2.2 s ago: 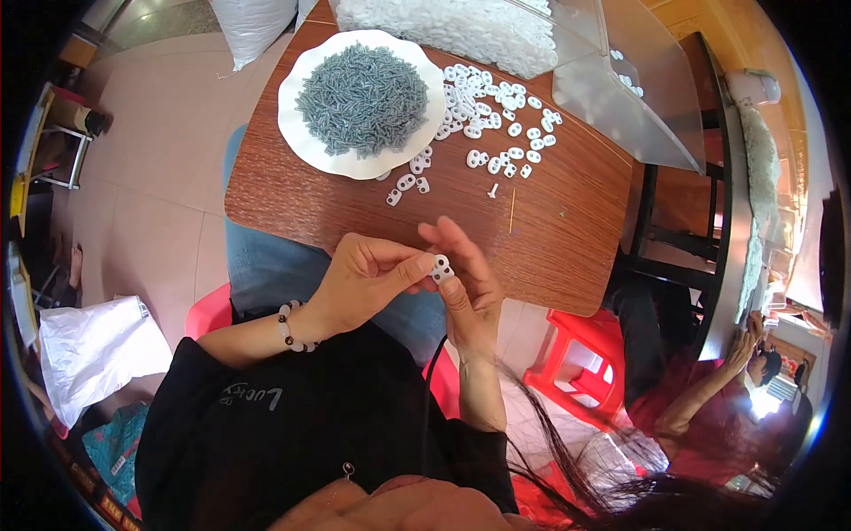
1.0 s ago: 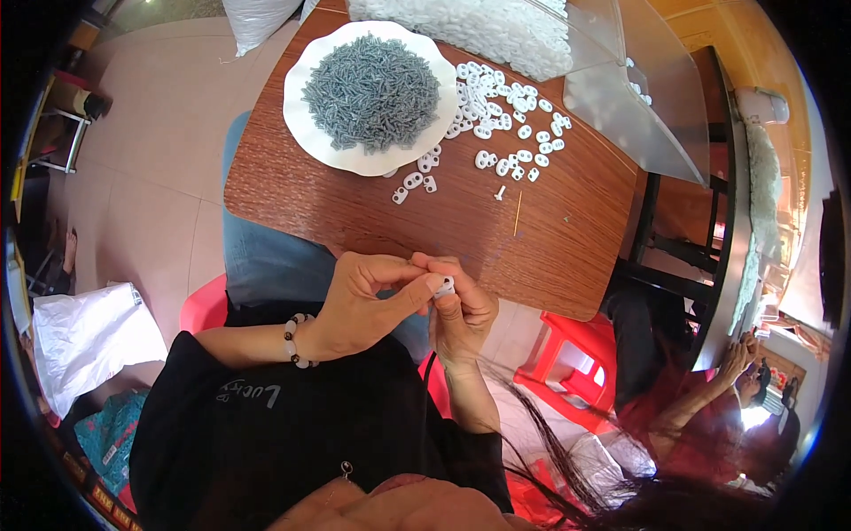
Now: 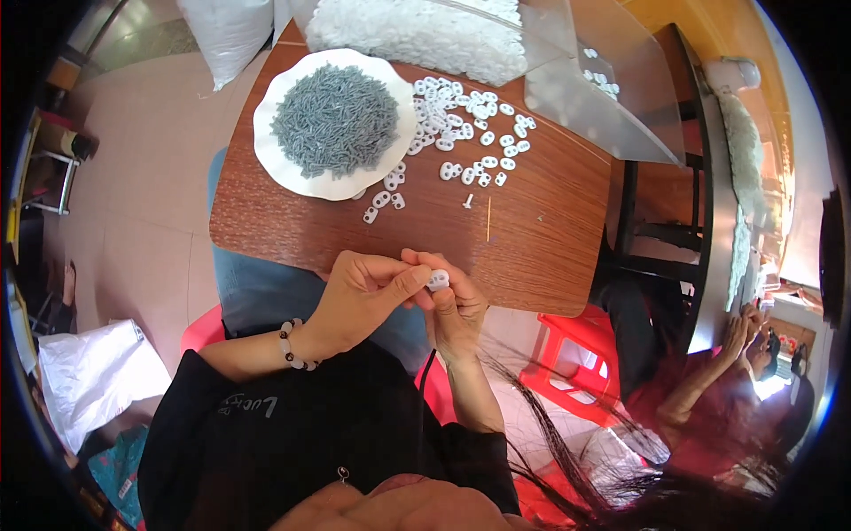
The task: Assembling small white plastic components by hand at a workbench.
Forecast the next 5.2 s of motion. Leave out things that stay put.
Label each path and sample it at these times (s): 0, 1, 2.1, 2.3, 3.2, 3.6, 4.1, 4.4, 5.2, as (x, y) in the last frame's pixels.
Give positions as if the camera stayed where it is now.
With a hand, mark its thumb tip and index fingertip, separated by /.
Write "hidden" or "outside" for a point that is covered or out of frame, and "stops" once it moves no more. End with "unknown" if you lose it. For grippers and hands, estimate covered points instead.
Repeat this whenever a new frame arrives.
white oval plastic shell: (437, 279) (458, 268) hidden hidden hidden hidden hidden hidden hidden
small white plastic insert: (456, 169) (456, 169) (456, 169) (456, 169) (456, 169) (458, 171) (476, 174) (477, 178) (479, 187)
left hand: (424, 272)/(436, 284) (448, 267)/(455, 276) (419, 243)/(420, 264) (419, 249)/(420, 266) (422, 251)/(425, 266) (422, 252)/(425, 267) (418, 244)/(426, 253) (420, 204)/(427, 187) (442, 193)/(423, 199)
right hand: (448, 294)/(423, 255) (465, 278)/(440, 246) (534, 166)/(536, 159) (487, 200)/(488, 191) (455, 177)/(454, 158) (462, 179)/(466, 161) (462, 178)/(472, 173) (463, 182)/(474, 182) (480, 196)/(482, 178)

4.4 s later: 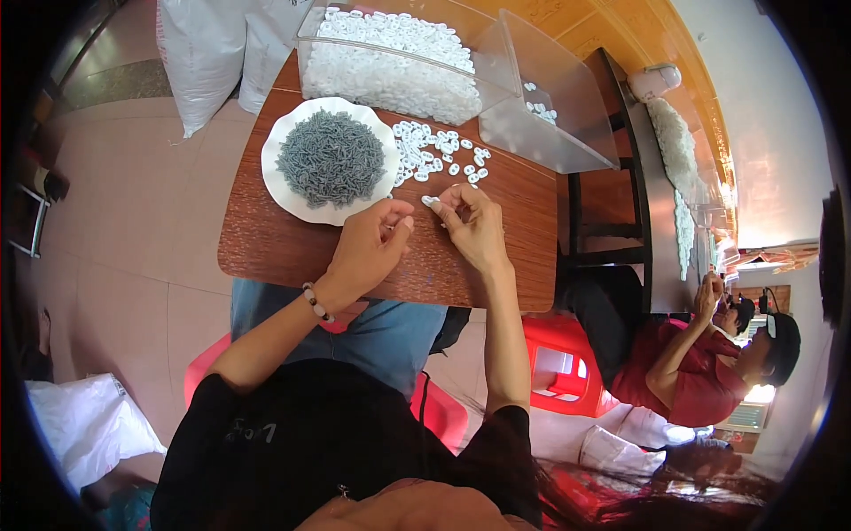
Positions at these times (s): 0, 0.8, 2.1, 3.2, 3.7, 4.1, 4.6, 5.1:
small white plastic insert: (450, 202) (452, 209) (474, 240) (428, 256) (426, 258) stops
left hand: (410, 225)/(412, 212) (423, 217)/(408, 224) (330, 169)/(325, 158) (413, 242)/(419, 248) (412, 246)/(419, 251) stops
right hand: (439, 206)/(448, 206) (454, 217)/(454, 201) (474, 242)/(473, 240) (432, 262)/(430, 252) (432, 264)/(429, 255) stops

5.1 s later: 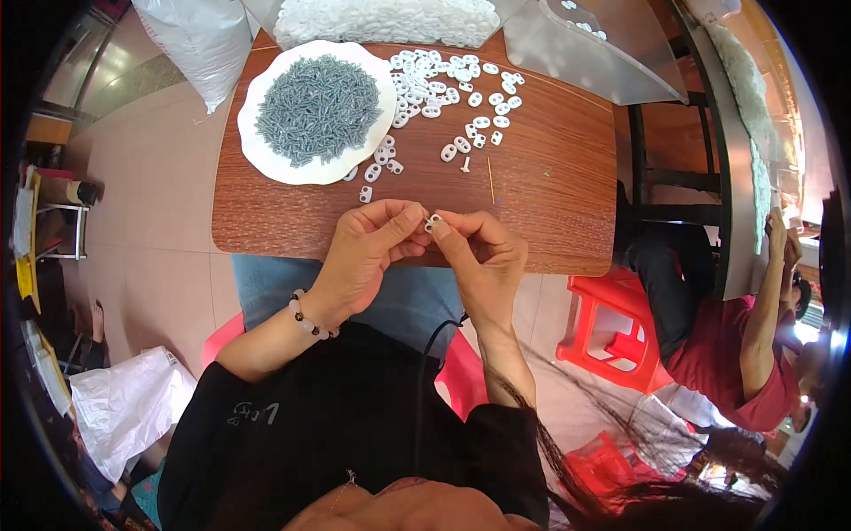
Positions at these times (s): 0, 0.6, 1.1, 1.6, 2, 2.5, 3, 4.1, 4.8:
small white plastic insert: (433, 223) (429, 223) (431, 225) (426, 226) (447, 224) (435, 235) (429, 238) (435, 238) (427, 240)
left hand: (410, 211)/(424, 216) (408, 211)/(421, 214) (409, 215)/(424, 219) (407, 213)/(422, 216) (403, 204)/(414, 207) (411, 217)/(418, 217) (412, 226)/(422, 200) (409, 226)/(416, 234) (412, 240)/(412, 247)

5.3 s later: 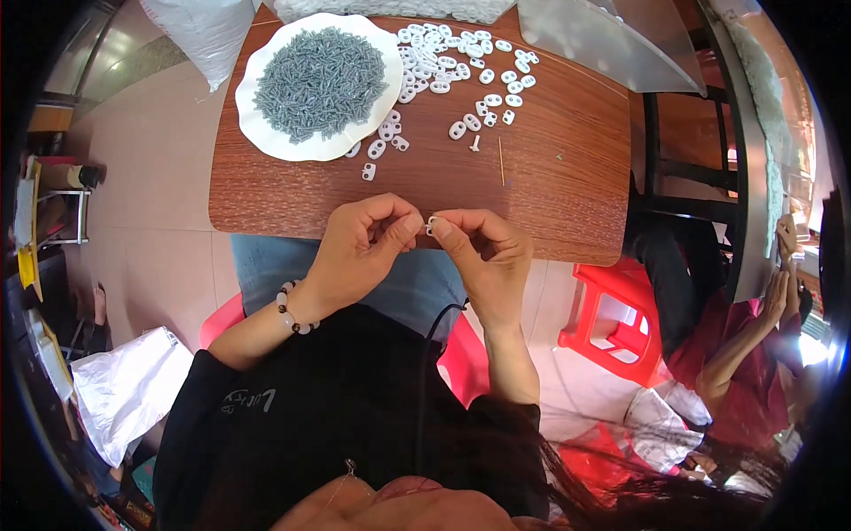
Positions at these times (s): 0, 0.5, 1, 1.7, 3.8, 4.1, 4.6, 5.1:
small white plastic insert: (431, 226) (427, 225) (427, 226) (435, 212) (480, 219) (466, 219) (453, 229) (450, 227)
white oval plastic shell: (457, 130) (457, 130) (457, 130) (457, 130) (464, 217) (448, 225) (427, 213) (430, 216)
small grey pin: (424, 226) (421, 225) (422, 225) (428, 209) hidden (459, 215) (442, 225) (440, 223)
left hand: (419, 223)/(417, 232) (419, 223)/(416, 229) (415, 223)/(410, 227) (413, 202)/(426, 213) (453, 212)/(462, 205) (444, 231)/(451, 222) (416, 207)/(431, 209) (421, 209)/(431, 208)
right hand: (441, 228)/(441, 220) (436, 228)/(436, 221) (435, 230)/(436, 223) (445, 213)/(443, 208) (494, 221)/(481, 215) (483, 219)/(470, 213) (463, 228)/(463, 223) (459, 230)/(460, 223)

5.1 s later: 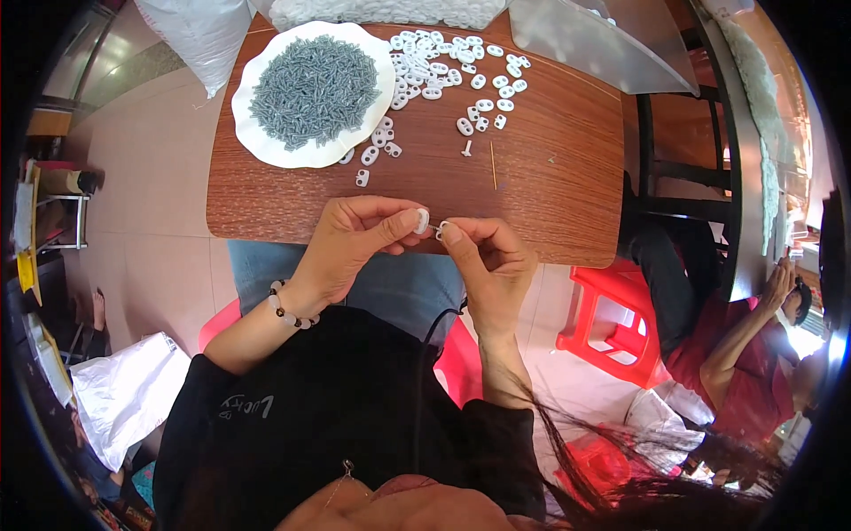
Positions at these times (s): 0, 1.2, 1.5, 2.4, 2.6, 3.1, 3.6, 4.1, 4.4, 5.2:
small white plastic insert: (441, 231) (432, 243) (432, 251) (429, 271) (430, 277) (428, 274) hidden hidden hidden hidden
white oval plastic shell: (422, 220) (426, 234) (424, 242) (424, 262) (424, 267) (423, 266) (424, 274) (435, 244) (439, 238) (484, 235)
left hand: (413, 214)/(423, 213) (414, 227)/(423, 227) (416, 237)/(425, 244) (423, 258)/(428, 270) (422, 263)/(428, 280) (422, 262)/(425, 280) (424, 277)/(434, 286) (428, 236)/(436, 264) (429, 221)/(440, 252) (474, 212)/(478, 249)
right hand: (451, 234)/(452, 227) (431, 251)/(439, 221) (426, 266)/(422, 209) (421, 288)/(410, 230) (422, 290)/(410, 235) (420, 282)/(409, 237) (411, 287)/(409, 245) (444, 263)/(423, 213) (449, 263)/(426, 202) (484, 249)/(473, 201)

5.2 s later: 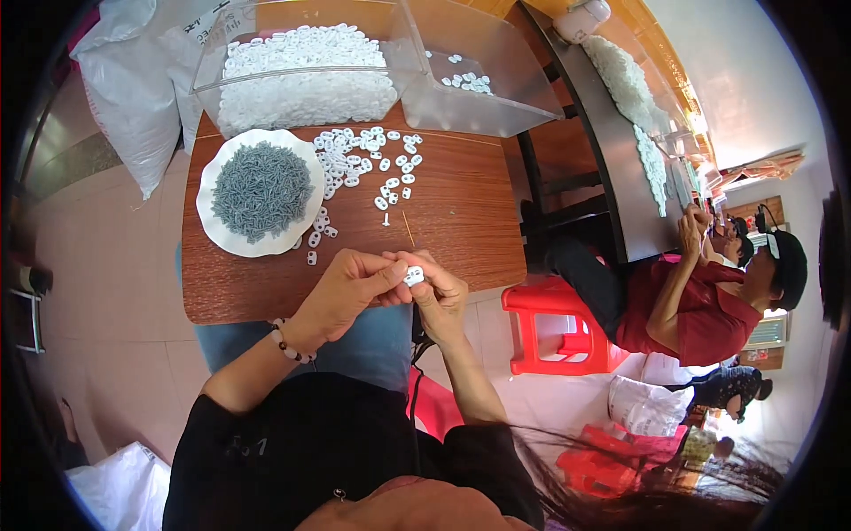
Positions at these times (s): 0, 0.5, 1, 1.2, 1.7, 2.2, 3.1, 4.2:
small white plastic insert: (330, 231) (330, 231) (330, 231) (330, 231) (330, 231) (330, 231) (334, 228) (409, 244)
left hand: (402, 262)/(412, 288) (396, 255)/(403, 286) (366, 274)/(373, 289) (357, 272)/(364, 288) (359, 270)/(366, 287) (360, 273)/(368, 289) (364, 283)/(373, 293) (297, 158)/(296, 156)
right hand: (416, 286)/(400, 256) (410, 276)/(401, 248) (525, 78)/(535, 74) (500, 93)/(502, 92) (420, 197)/(418, 188) (388, 205)/(391, 193) (342, 234)/(342, 221) (407, 246)/(412, 248)

